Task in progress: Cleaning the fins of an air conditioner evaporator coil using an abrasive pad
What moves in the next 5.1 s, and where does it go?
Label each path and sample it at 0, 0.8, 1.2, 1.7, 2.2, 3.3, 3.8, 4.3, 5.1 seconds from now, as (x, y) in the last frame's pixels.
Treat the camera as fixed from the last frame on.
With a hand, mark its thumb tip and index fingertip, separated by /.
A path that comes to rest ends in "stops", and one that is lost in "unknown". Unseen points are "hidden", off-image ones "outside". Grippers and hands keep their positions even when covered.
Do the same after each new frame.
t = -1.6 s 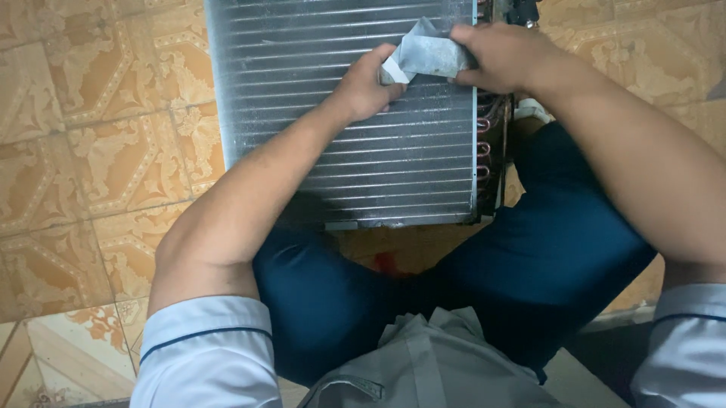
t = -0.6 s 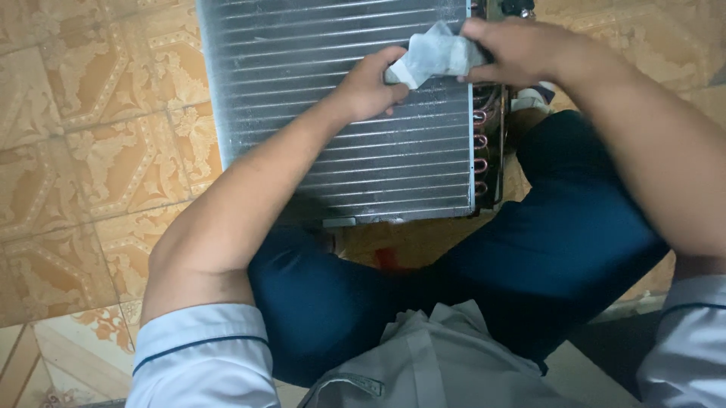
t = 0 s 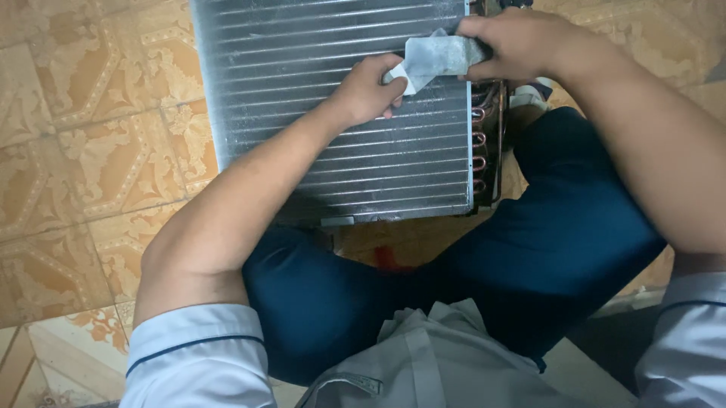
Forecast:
grey abrasive strip with white band: (406, 77) (413, 77) (412, 87) (414, 90) (412, 91) stops
plain grey abrasive strip: (440, 56) (465, 70) (453, 79) (451, 82) (443, 83) stops
left hand: (399, 84)/(409, 72) (383, 100)/(392, 93) (396, 107)/(395, 106) (399, 107)/(402, 103) (398, 111)/(401, 115) (398, 109)/(400, 107) (396, 108)/(400, 108) (400, 106)/(402, 101) (402, 106)/(409, 108)
right hand: (476, 76)/(469, 48) (494, 99)/(492, 65) (474, 101)/(481, 74) (468, 103)/(489, 82) (460, 102)/(493, 106) (457, 99)/(482, 92) (456, 100)/(480, 89) (455, 114)/(473, 80) (462, 108)/(471, 91)

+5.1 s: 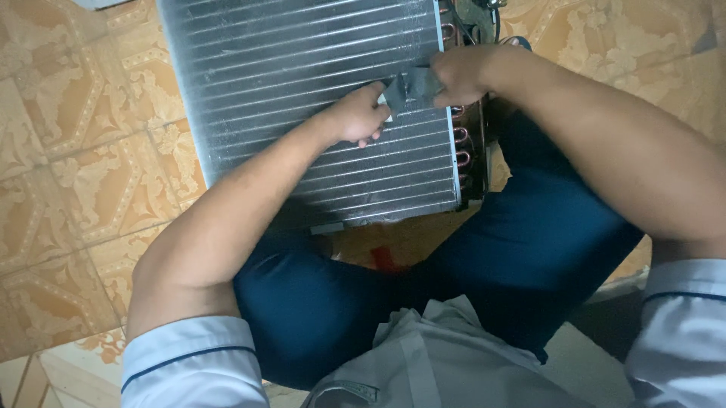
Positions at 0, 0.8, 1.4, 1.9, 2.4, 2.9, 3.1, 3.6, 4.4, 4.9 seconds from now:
grey abrasive strip with white band: (394, 97) (378, 83) (384, 91) (386, 90) (385, 90) (385, 92) (386, 92) (387, 90) (237, 4) (384, 155)
plain grey abrasive strip: (425, 83) (427, 73) (422, 78) (421, 78) (421, 78) (421, 80) (422, 79) (421, 78) (441, 63) (453, 67)
left hand: (383, 107)/(391, 109) (367, 97)/(371, 83) (370, 105)/(374, 94) (375, 104)/(378, 99) (378, 101)/(379, 92) (375, 103)/(379, 96) (376, 102)/(382, 92) (377, 101)/(384, 94) (256, 7)/(270, 7) (379, 163)/(359, 165)
right hand: (444, 105)/(452, 87) (458, 88)/(460, 66) (449, 91)/(450, 66) (447, 88)/(456, 76) (450, 88)/(464, 86) (450, 89)/(460, 80) (446, 92)/(459, 83) (447, 91)/(444, 71) (469, 79)/(476, 65) (478, 83)/(480, 62)

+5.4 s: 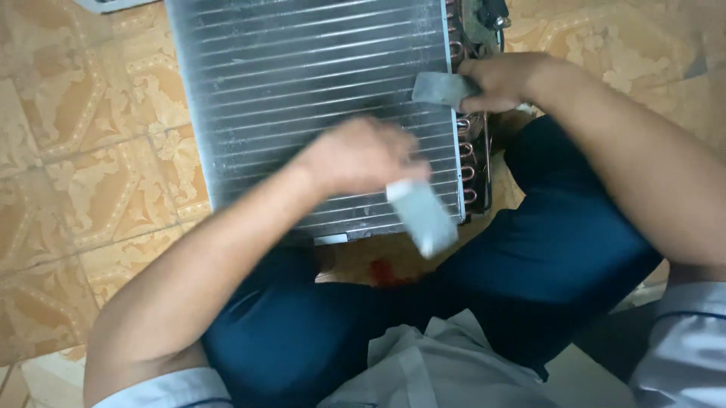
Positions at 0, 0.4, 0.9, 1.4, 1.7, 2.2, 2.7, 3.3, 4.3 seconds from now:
grey abrasive strip with white band: (422, 215) (422, 244) (374, 102) (379, 113) (390, 109) stops
plain grey abrasive strip: (441, 90) (439, 92) (446, 90) (430, 101) (429, 92) (426, 99) stops
left hand: (420, 179)/(399, 171) (430, 185)/(449, 187) (379, 130)/(336, 90) (367, 118)/(371, 116) (377, 122)/(378, 112) (379, 124)/(382, 104) (377, 125)/(384, 122) (377, 126)/(386, 114) (378, 125)/(387, 121)
right hand: (468, 110)/(470, 80) (468, 111)/(464, 76) (476, 111)/(466, 84) (453, 99)/(454, 99) (447, 97)/(453, 85) (443, 98)/(462, 109) (442, 102)/(465, 116) stops

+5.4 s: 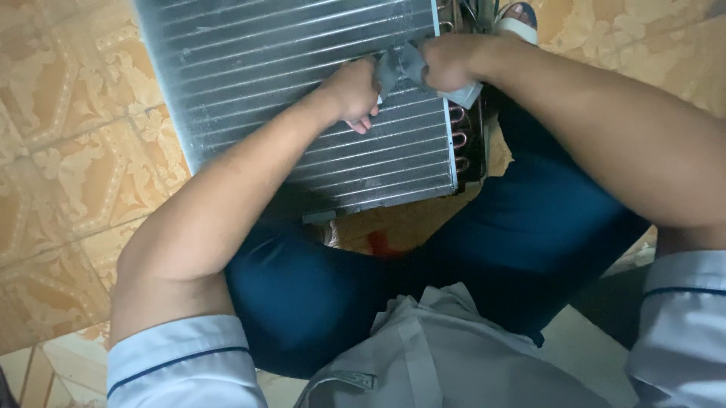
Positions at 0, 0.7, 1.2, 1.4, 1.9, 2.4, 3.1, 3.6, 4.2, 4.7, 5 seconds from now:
grey abrasive strip with white band: (388, 73) (388, 72) (376, 57) (384, 76) (390, 81) (390, 79) (391, 79) (392, 80) (391, 80) (375, 80) (380, 84)
plain grey abrasive strip: (415, 63) (413, 59) (427, 47) (429, 64) (421, 68) stops
left hand: (372, 86)/(379, 79) (370, 85)/(384, 81) (362, 69)/(368, 50) (368, 84)/(378, 75) (375, 88)/(381, 83) (376, 85)/(380, 67) (376, 89)/(386, 78) (377, 89)/(384, 89) (380, 87)/(385, 66) (361, 85)/(372, 78) (365, 89)/(376, 87)
right hand: (433, 72)/(447, 76) (427, 69)/(438, 70) (437, 53)/(452, 60) (441, 69)/(448, 64) (433, 71)/(441, 66) (432, 69)/(450, 78) (428, 73)/(450, 74) (429, 76)/(451, 84) (420, 76)/(443, 79) (431, 73)/(452, 79) (429, 79)/(445, 78)

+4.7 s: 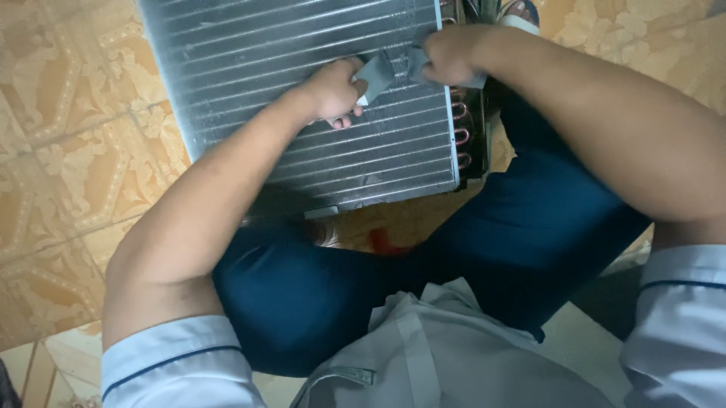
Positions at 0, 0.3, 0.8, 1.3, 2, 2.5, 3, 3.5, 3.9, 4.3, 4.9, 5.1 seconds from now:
plain grey abrasive strip: (419, 65) (415, 67) (409, 65) (404, 68) (406, 52) (413, 47) (406, 53) (405, 54) stops
left hand: (358, 83)/(370, 75) (363, 87)/(374, 84) (365, 88)/(377, 84) (361, 91)/(379, 81) (353, 71)/(368, 65) (352, 70)/(361, 63) (348, 76)/(357, 77) (349, 74)/(359, 72) (354, 74)/(363, 70) stops
right hand: (430, 70)/(451, 76) (427, 76)/(444, 75) (424, 72)/(431, 61) (421, 75)/(441, 81) (420, 61)/(430, 54) (425, 55)/(425, 34) (422, 70)/(414, 34) (416, 68)/(410, 33) (423, 69)/(412, 44) (422, 68)/(408, 37) (420, 68)/(419, 49) (422, 71)/(413, 42)

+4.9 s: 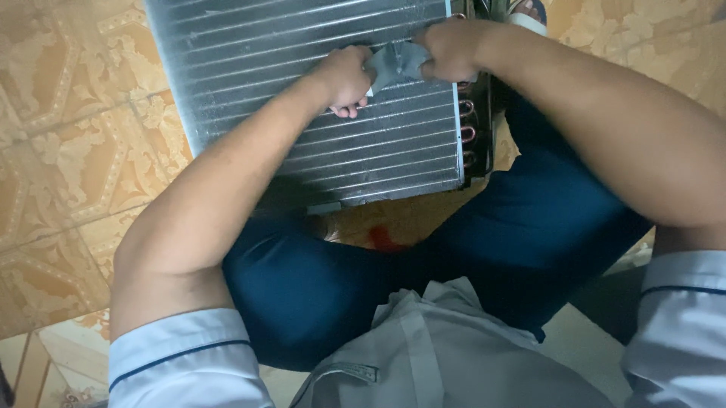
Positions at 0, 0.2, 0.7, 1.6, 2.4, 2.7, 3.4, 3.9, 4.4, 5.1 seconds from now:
grey abrasive strip with white band: (382, 67) (384, 68) (384, 66) (382, 59) (379, 54) (379, 57) (382, 57) (369, 24) (384, 58) (389, 63)
plain grey abrasive strip: (415, 59) (415, 59) (415, 58) (413, 53) (413, 39) (410, 42) (406, 40) (405, 25) (425, 42) (421, 49)
left hand: (363, 72)/(375, 69) (362, 73)/(377, 68) (362, 73)/(376, 68) (368, 61)/(376, 49) (363, 62)/(374, 57) (361, 71)/(374, 56) (367, 70)/(385, 57) (358, 43)/(373, 21) (367, 70)/(379, 52) (371, 77)/(389, 58)
right hand: (429, 67)/(428, 48) (432, 70)/(423, 41) (432, 69)/(423, 42) (428, 62)/(424, 42) (428, 53)/(423, 26) (428, 55)/(422, 31) (421, 49)/(425, 44) (422, 32)/(414, 19) (442, 45)/(438, 35) (438, 58)/(426, 35)

